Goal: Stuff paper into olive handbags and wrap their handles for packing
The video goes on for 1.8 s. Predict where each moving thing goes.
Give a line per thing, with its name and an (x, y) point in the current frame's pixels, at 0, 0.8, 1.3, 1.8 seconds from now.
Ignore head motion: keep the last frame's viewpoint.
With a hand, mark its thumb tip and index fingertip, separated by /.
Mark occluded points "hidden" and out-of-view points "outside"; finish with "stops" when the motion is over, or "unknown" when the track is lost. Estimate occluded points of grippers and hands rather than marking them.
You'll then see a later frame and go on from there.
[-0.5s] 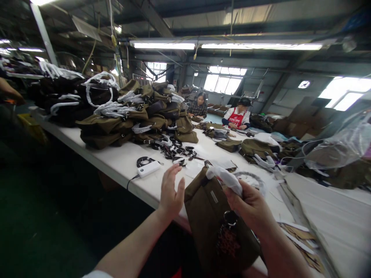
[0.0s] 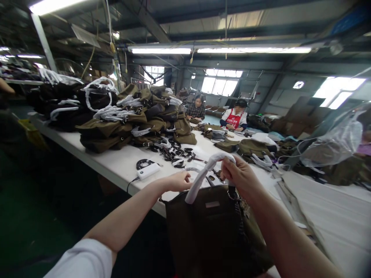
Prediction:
olive handbag with white-wrapped handles: (214, 230) (216, 220) (227, 230) (227, 232)
left hand: (198, 188)/(193, 181) (207, 200)/(203, 200) (208, 194)/(207, 197) (211, 201)/(213, 203)
right hand: (223, 156)/(223, 166) (246, 213)/(232, 213) (223, 246)/(210, 250) (205, 217)/(198, 208)

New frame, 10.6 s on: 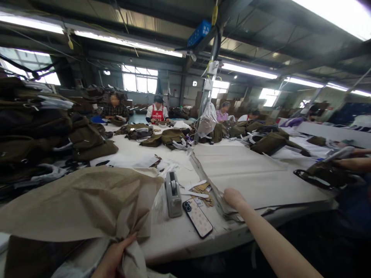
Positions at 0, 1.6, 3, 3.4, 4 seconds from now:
beige stuffing paper sheet: (101, 208) hidden hidden (81, 223) (124, 220)
beige stuffing paper sheet: (252, 176) outside hidden hidden outside
right hand: (222, 195)/(225, 193) (193, 268)/(188, 265) unknown

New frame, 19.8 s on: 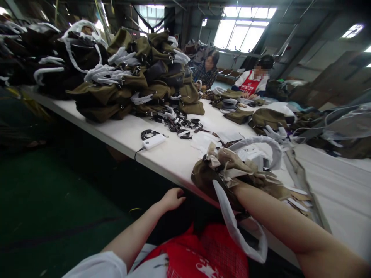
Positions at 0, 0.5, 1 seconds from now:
left hand: (185, 198)/(184, 194) (172, 195)/(173, 192) (174, 185)/(176, 183)

